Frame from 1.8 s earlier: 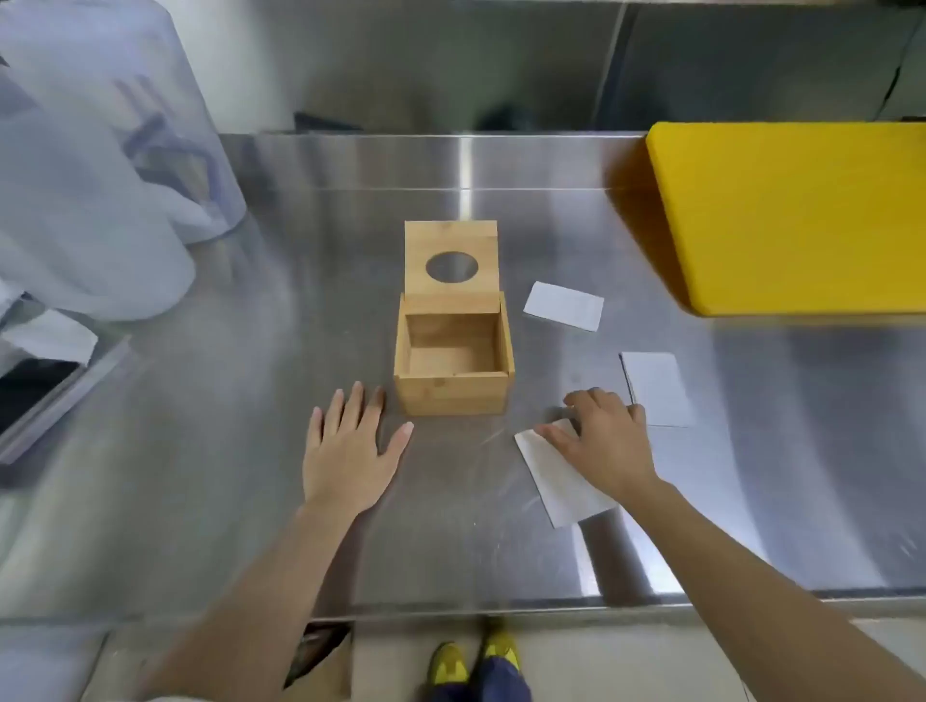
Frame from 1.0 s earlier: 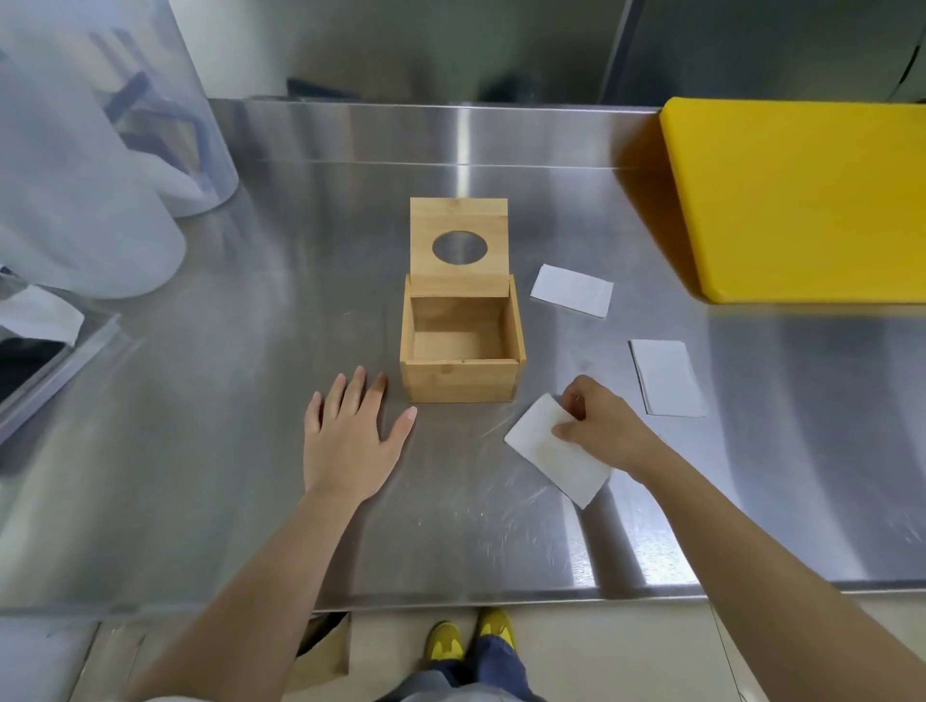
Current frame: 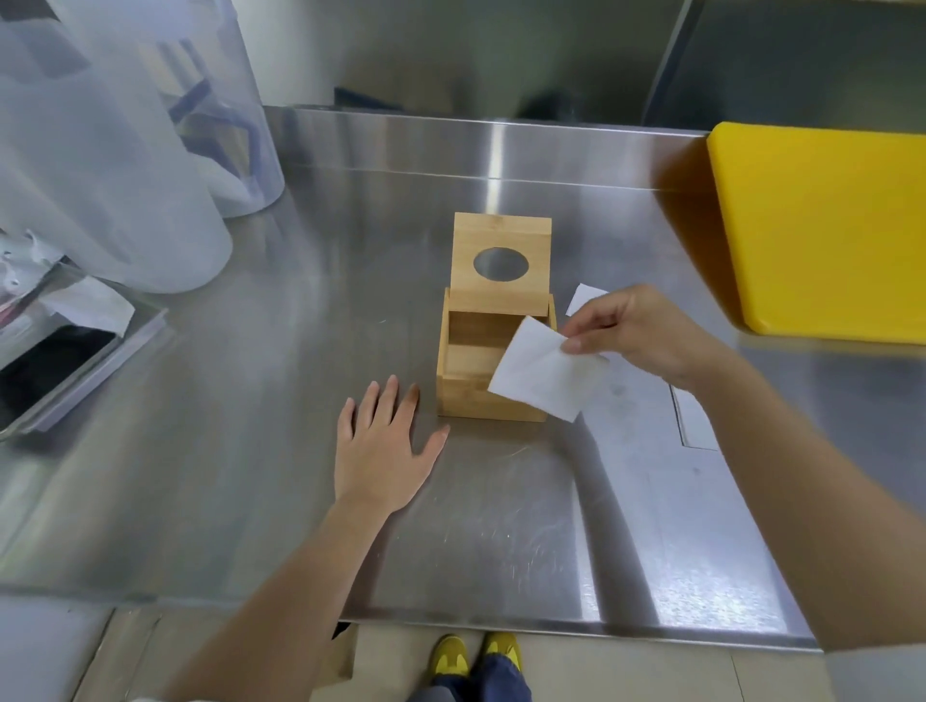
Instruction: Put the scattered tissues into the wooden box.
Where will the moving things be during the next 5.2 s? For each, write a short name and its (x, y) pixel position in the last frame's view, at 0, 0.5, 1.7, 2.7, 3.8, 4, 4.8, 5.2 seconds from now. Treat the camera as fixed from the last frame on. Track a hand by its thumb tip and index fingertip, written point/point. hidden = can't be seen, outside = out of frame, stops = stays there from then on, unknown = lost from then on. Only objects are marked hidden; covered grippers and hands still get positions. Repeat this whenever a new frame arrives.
white folded tissue: (546, 371) (489, 358) (477, 360) (477, 360) (477, 360) (477, 360) hidden hidden
white folded tissue: (694, 423) (694, 423) (694, 423) (704, 412) (600, 342) (514, 349) (473, 362) (490, 365)
right hand: (564, 348)/(559, 340) (490, 339)/(482, 337) (528, 311)/(524, 305) (696, 415)/(732, 418) (610, 326)/(620, 317) (527, 328)/(526, 324) (479, 343)/(483, 344) (528, 290)/(524, 296)

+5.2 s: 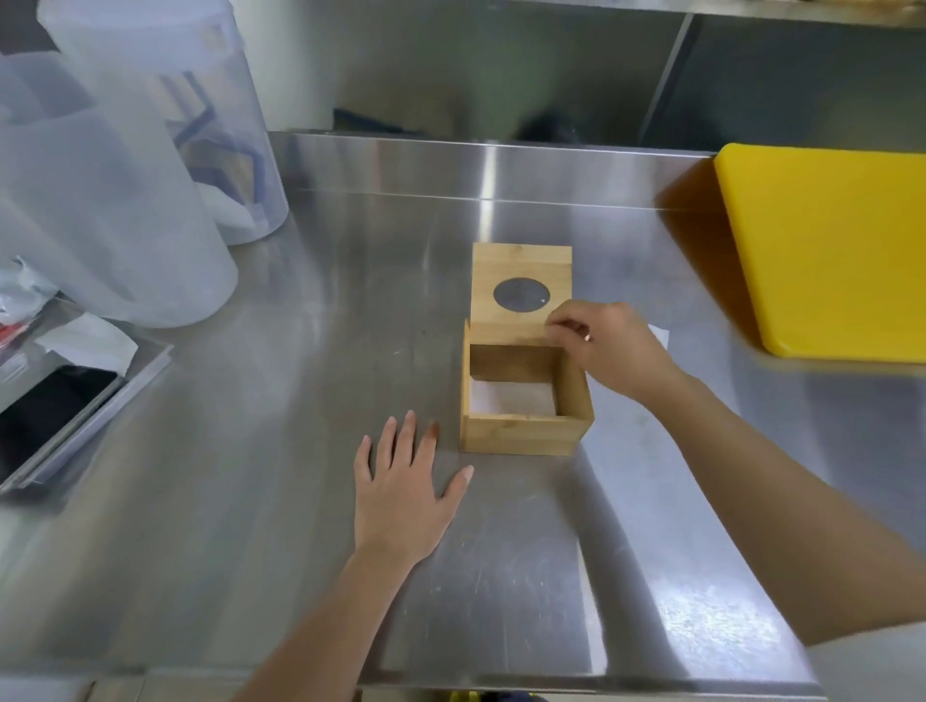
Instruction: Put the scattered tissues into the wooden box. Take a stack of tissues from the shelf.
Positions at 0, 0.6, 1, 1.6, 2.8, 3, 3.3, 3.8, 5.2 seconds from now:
white folded tissue: (658, 336) (623, 334) (622, 335) (627, 301) (493, 395) (492, 395) (511, 402) stops
left hand: (466, 463)/(432, 422) (467, 458)/(431, 435) (463, 466)/(429, 436) (466, 463)/(429, 433) (463, 461)/(429, 425) (465, 462)/(430, 424) (468, 464)/(432, 419) (501, 45)/(492, 40) outside
right hand: (552, 323)/(546, 328) (642, 328)/(631, 321) (631, 330)/(640, 323) (647, 298)/(643, 299) (517, 380)/(516, 387) (512, 382)/(514, 385) (523, 355)/(518, 342) (578, 105)/(571, 103) outside

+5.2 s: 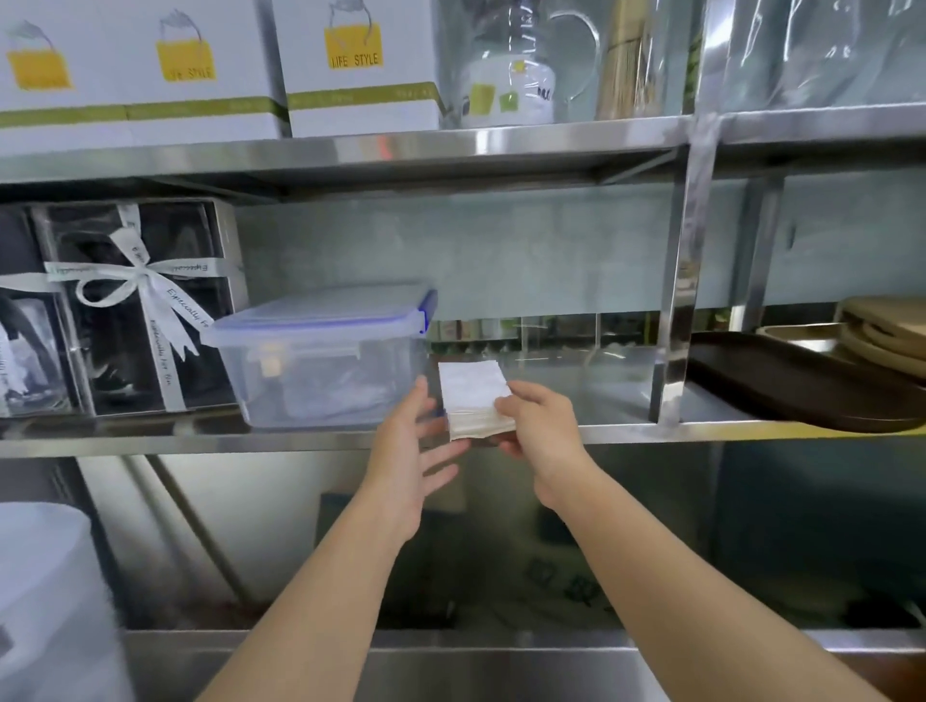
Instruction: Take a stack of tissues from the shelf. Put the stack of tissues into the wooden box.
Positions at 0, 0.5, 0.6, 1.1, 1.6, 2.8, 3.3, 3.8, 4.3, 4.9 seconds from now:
stack of white tissues: (476, 398) (507, 467) (515, 481) (513, 532) outside hidden hidden hidden hidden hidden
left hand: (426, 381)/(445, 401) (419, 409)/(465, 472) (435, 420)/(473, 493) (466, 522)/(463, 540) outside unknown
right hand: (502, 402)/(494, 385) (560, 448)/(543, 436) (568, 459)/(551, 450) (569, 487)/(557, 484) outside unknown

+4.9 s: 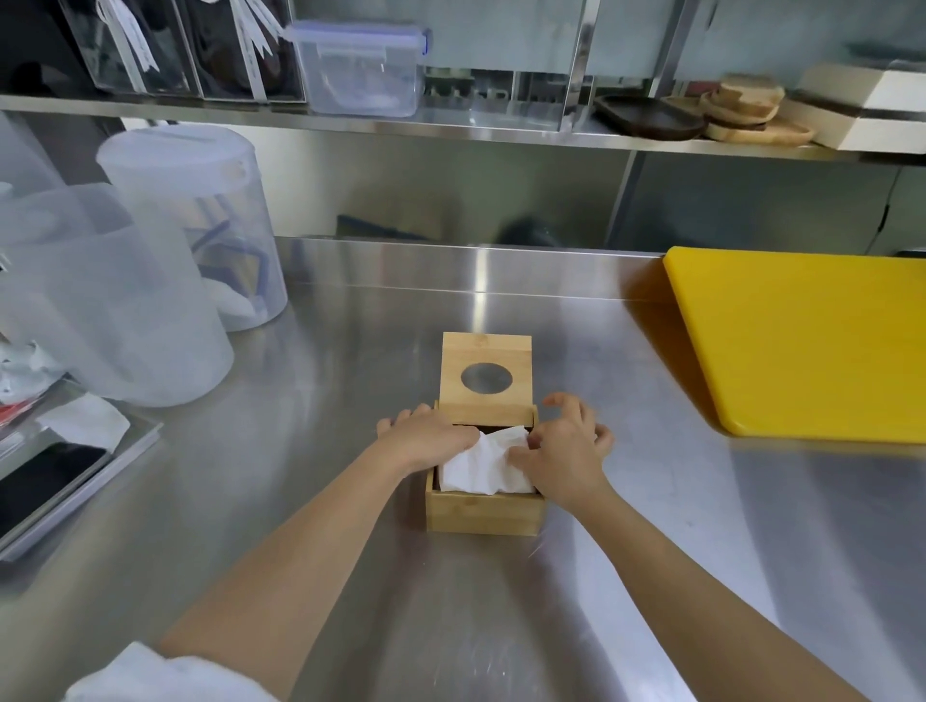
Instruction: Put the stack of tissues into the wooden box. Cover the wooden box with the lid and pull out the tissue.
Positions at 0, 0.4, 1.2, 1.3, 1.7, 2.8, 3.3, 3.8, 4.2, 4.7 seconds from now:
stack of white tissues: (485, 462) (483, 468) (486, 471) (482, 473) (484, 468) (489, 446) (478, 422) stops
wooden lid with oval hole: (486, 378) (486, 378) (486, 378) (486, 378) (486, 378) (486, 378) (486, 378) (491, 372) (499, 397) (496, 398)
left hand: (458, 434)/(450, 448) (447, 460)/(448, 445) (478, 470)/(483, 474) (466, 471)/(475, 473) (469, 472)/(484, 458) (442, 449)/(455, 463) (459, 387)/(458, 391) (454, 404)/(457, 382) (449, 416)/(454, 397) (457, 377)/(488, 411)
right hand: (519, 445)/(528, 457) (518, 448)/(524, 453) (502, 470)/(494, 456) (506, 473)/(493, 462) (500, 463)/(489, 450) (531, 454)/(531, 465) (539, 401)/(540, 399) (529, 408)/(522, 389) (537, 423)/(534, 406) (540, 383)/(514, 416)

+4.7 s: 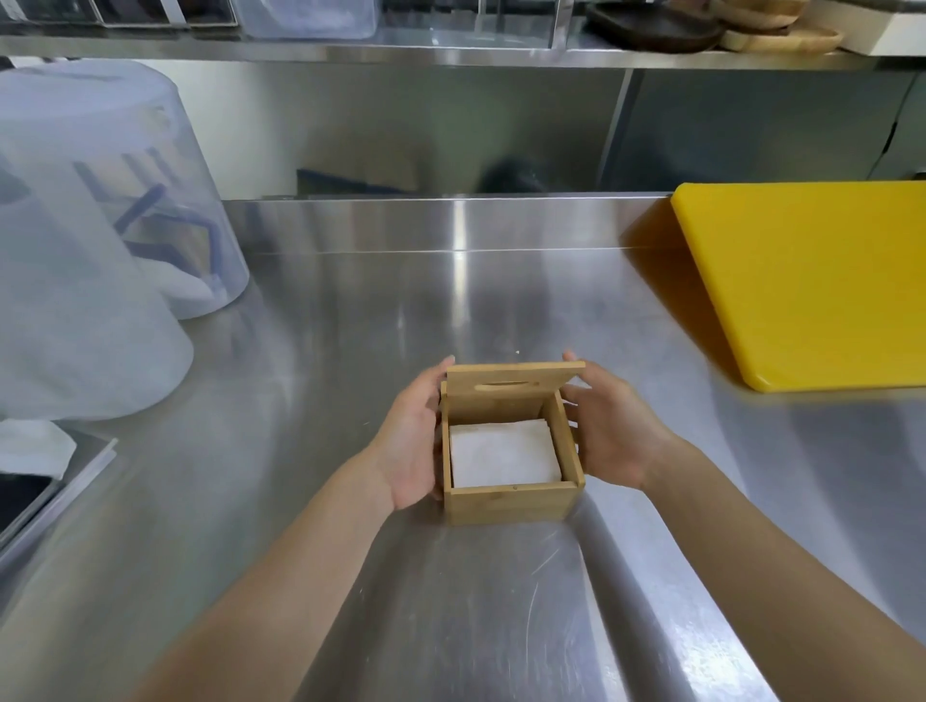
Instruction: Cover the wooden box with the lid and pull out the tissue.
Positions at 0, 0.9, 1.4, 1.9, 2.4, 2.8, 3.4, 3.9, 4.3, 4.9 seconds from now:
wooden lid with oval hole: (506, 384) (508, 432) stops
left hand: (460, 364)/(498, 398) (497, 426)/(468, 350) (544, 462)/(502, 379) (540, 459)/(504, 389) (542, 459)/(504, 381) (540, 456)/(505, 390) (543, 459)/(499, 380) (542, 465)/(510, 397) (529, 450)/(522, 350) (482, 439)/(485, 432)
right hand: (557, 363)/(529, 403) (554, 437)/(518, 398) (540, 408)/(547, 389) (514, 419)/(491, 419) (521, 426)/(501, 394) (506, 414)/(497, 408) (501, 416)/(495, 417) (508, 428)/(518, 433) (521, 427)/(512, 428) (526, 421)/(523, 422)

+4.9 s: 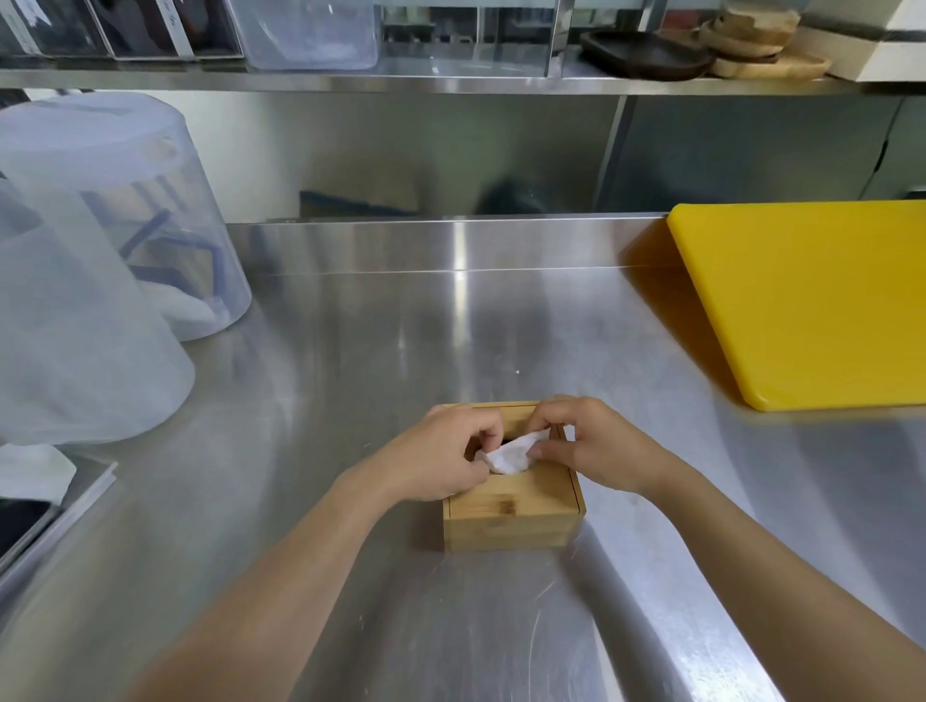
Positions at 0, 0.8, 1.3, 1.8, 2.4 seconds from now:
left hand: (483, 461)/(485, 455) (495, 453)/(485, 454) (508, 447)/(489, 424) (487, 461)/(478, 433) (476, 446)/(467, 436)
right hand: (527, 444)/(523, 444) (538, 441)/(538, 439) (538, 445)/(544, 443) (539, 445)/(545, 446) (542, 426)/(545, 432)

